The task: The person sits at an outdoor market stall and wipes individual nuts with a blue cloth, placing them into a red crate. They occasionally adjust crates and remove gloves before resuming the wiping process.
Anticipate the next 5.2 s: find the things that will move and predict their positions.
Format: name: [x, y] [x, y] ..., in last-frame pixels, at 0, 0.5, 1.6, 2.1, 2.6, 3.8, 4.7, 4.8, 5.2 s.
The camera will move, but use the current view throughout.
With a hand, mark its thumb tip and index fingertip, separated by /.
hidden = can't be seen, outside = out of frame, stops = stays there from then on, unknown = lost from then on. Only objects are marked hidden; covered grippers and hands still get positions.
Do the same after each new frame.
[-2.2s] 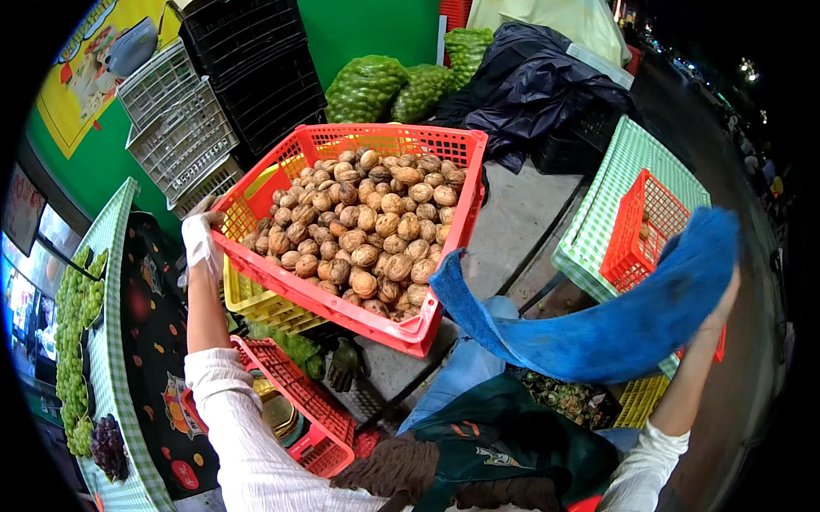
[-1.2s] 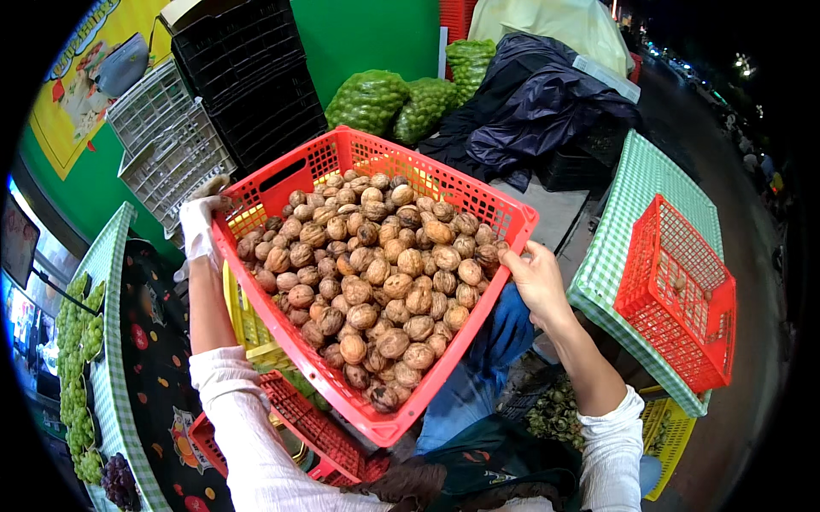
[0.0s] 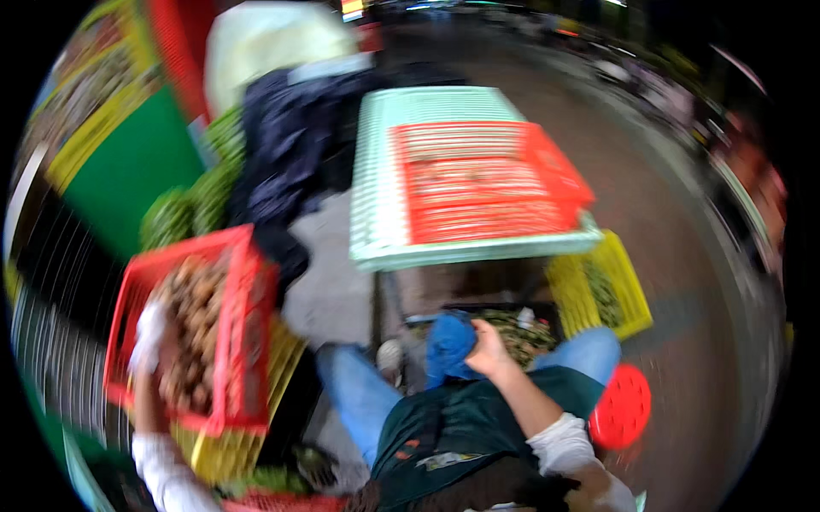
blue cloth: [451, 346] [545, 338] [507, 324] [516, 305] [514, 311] [510, 310] [500, 323] [500, 314] [498, 324]
brown walnut: hidden hidden [474, 317] [491, 318] [487, 322] [442, 322] [481, 328] stops
left hand: [173, 300]/[166, 289] [318, 313]/[325, 306] [481, 336]/[482, 314] [494, 332]/[482, 305] [491, 339]/[488, 309] [445, 326]/[434, 311] [492, 336]/[483, 328] [490, 334]/[479, 322] [481, 338]/[482, 324]
right hand: [474, 322]/[455, 324] [512, 320]/[498, 317] [478, 330]/[477, 312] [489, 317]/[483, 297] [487, 318]/[484, 300] [500, 326]/[490, 296] [470, 333]/[479, 306] [473, 326]/[476, 303] [479, 322]/[473, 319]

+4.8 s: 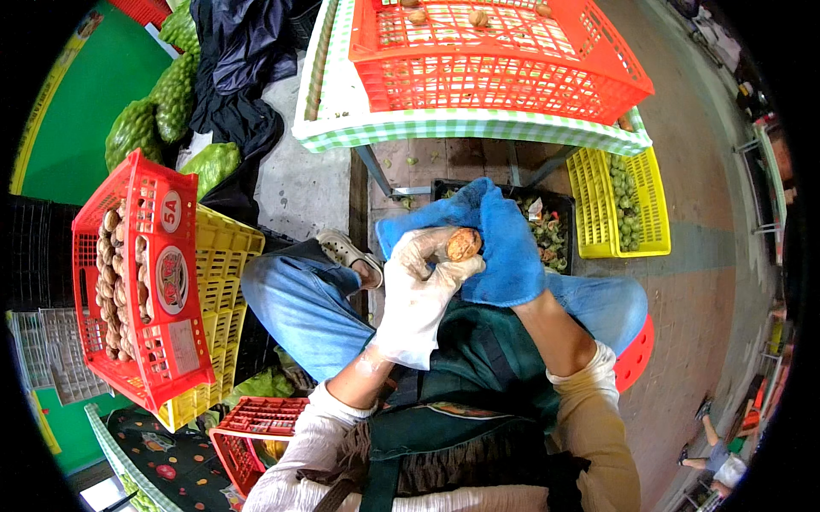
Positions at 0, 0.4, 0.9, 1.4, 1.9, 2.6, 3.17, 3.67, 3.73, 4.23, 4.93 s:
blue cloth: [493, 243] [489, 253] [485, 248] [504, 245] [500, 253] [500, 256] [498, 261] [498, 234] [499, 238] [486, 265] [492, 254]
brown walnut: [463, 244] [461, 252] [448, 246] [466, 242] [471, 250] [468, 251] [455, 233] [449, 237] [443, 233] [452, 251] [461, 254]
left hand: [475, 265]/[462, 241] [462, 264]/[465, 247] [462, 269]/[459, 247] [476, 253]/[459, 233] [471, 264]/[472, 242] [448, 255]/[469, 242] [418, 227]/[456, 246] [423, 233]/[456, 225] [424, 237]/[450, 219] [452, 266]/[450, 263] [455, 266]/[464, 257]
right hand: [452, 248]/[460, 212] [463, 239]/[456, 230] [451, 246]/[455, 223] [451, 258]/[452, 205] [457, 237]/[452, 225] [486, 213]/[460, 218] [456, 242]/[445, 218] [493, 205]/[468, 194] [475, 219]/[458, 193] [461, 241]/[442, 229] [477, 217]/[462, 219]

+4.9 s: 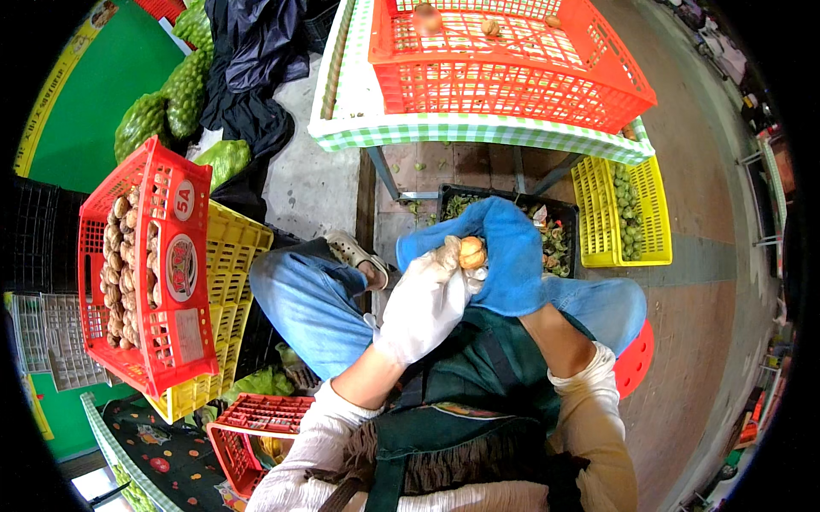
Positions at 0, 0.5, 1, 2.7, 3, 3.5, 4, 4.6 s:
blue cloth: [500, 253] [500, 231] [515, 231] [509, 255] [520, 259] [515, 257] [490, 249] [461, 250]
brown walnut: [470, 252] [424, 234] [447, 229] [458, 232] [487, 252] [474, 30] [451, 14] [451, 14]
left hand: [465, 263]/[473, 255] [401, 227]/[435, 222] [431, 224]/[455, 224] [445, 221]/[473, 251] [489, 253]/[494, 272] [514, 45]/[465, 22] [125, 208]/[125, 185] [122, 188]/[119, 178]
right hand: [486, 217]/[472, 219] [487, 200]/[475, 197] [496, 228]/[493, 210] [466, 243]/[467, 216] [495, 217]/[483, 227] [510, 204]/[499, 205] [483, 224]/[474, 213] [452, 241]/[436, 200]

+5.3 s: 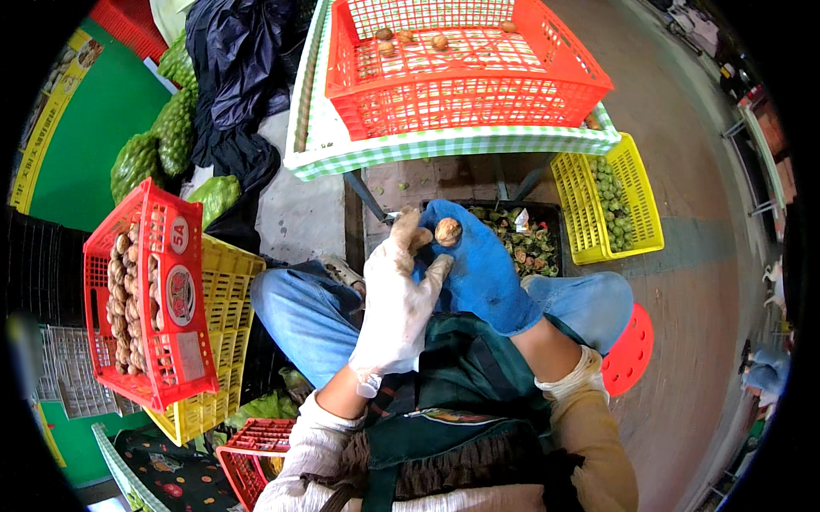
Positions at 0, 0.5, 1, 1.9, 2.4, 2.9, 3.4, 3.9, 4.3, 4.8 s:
blue cloth: [480, 269] [473, 259] [433, 282] [422, 290] [422, 290] [431, 281] [482, 243] [616, 398] [607, 375] [630, 413]
brown walnut: [447, 232] [407, 225] [363, 207] [442, 214] [358, 192] [367, 189] [455, 223] [541, 305] [594, 362] [621, 366]
left hand: [442, 260]/[415, 217] [425, 227]/[413, 207] [381, 212]/[370, 195] [447, 256]/[425, 210] [385, 194]/[368, 169] [401, 187]/[376, 163] [452, 233]/[449, 216] [594, 349]/[611, 339] [588, 362]/[596, 362] [610, 396]/[642, 352]
right hand: [436, 249]/[431, 226] [429, 242]/[425, 220] [437, 294]/[416, 278] [486, 196]/[442, 201] [464, 283]/[461, 288] [420, 287]/[398, 268] [462, 241]/[458, 212] [610, 342]/[608, 327] [596, 332]/[600, 317] [633, 391]/[647, 366]

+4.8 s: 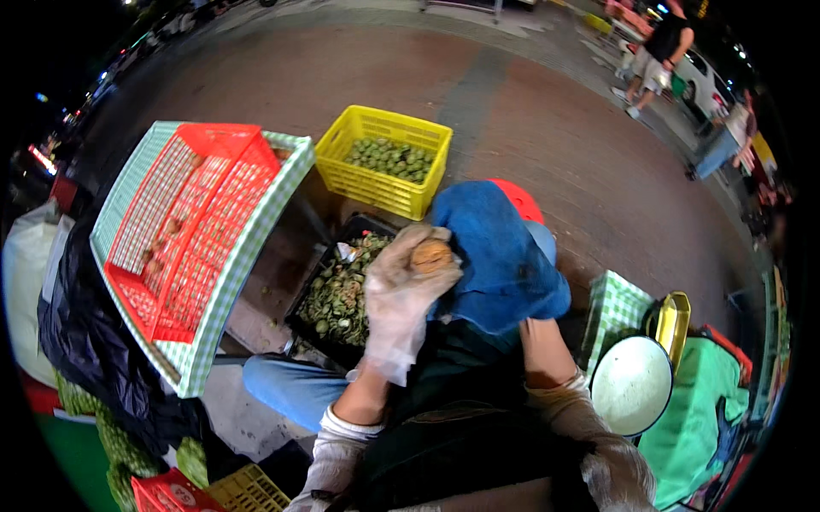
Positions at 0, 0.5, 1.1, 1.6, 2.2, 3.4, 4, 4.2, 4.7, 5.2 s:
blue cloth: [497, 259] [488, 284] [481, 279] [455, 298] [477, 281] [447, 297] [457, 283] [459, 283] [445, 292] [437, 289]
brown walnut: [430, 257] [464, 263] [443, 269] [430, 274] [416, 280] [413, 272] [406, 277] [404, 278] hidden hidden
left hand: [458, 277]/[431, 230] [443, 272]/[452, 258] [430, 281]/[427, 265] [416, 264]/[428, 276] [419, 287]/[402, 256] [401, 280]/[405, 254] [418, 282]/[404, 269] [408, 279]/[399, 265] [343, 281]/[350, 265] [382, 314]/[374, 280]
right hand: [486, 243]/[475, 217] [446, 262]/[434, 260] [436, 273]/[426, 276] [404, 274]/[395, 265] [415, 273]/[399, 271] [395, 283]/[396, 286] [419, 262]/[411, 262] [408, 264]/[393, 258] [385, 287]/[384, 277] [386, 290]/[374, 268]

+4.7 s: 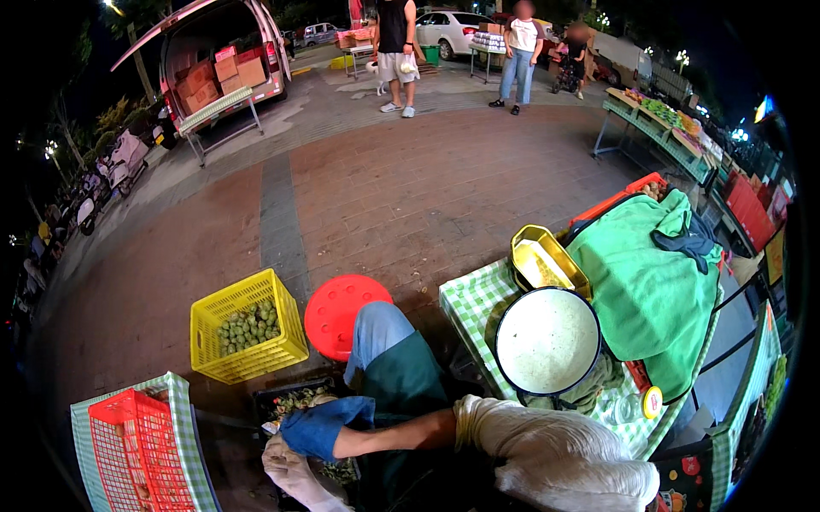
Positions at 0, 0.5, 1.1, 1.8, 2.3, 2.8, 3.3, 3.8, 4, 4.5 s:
blue cloth: [323, 425] [306, 435] [317, 433] [317, 451] [294, 433] [306, 440] [310, 488] outside hidden hidden
brown walnut: hidden hidden hidden hidden [270, 491] hidden hidden hidden outside hidden
left hand: [269, 460]/[263, 447] [312, 463]/[284, 446] [277, 450]/[294, 426] [271, 464]/[277, 439] [268, 493]/[268, 471] [150, 486]/[143, 476] [309, 490]/[292, 476] unknown
right hand: [291, 447]/[285, 441] [286, 453]/[266, 445] [289, 444]/[288, 437] [287, 476]/[292, 471] [282, 440]/[273, 443] [283, 432]/[279, 438] outside/[305, 509] [367, 432]/[354, 431] [358, 438]/[354, 436] [358, 344]/[352, 335]

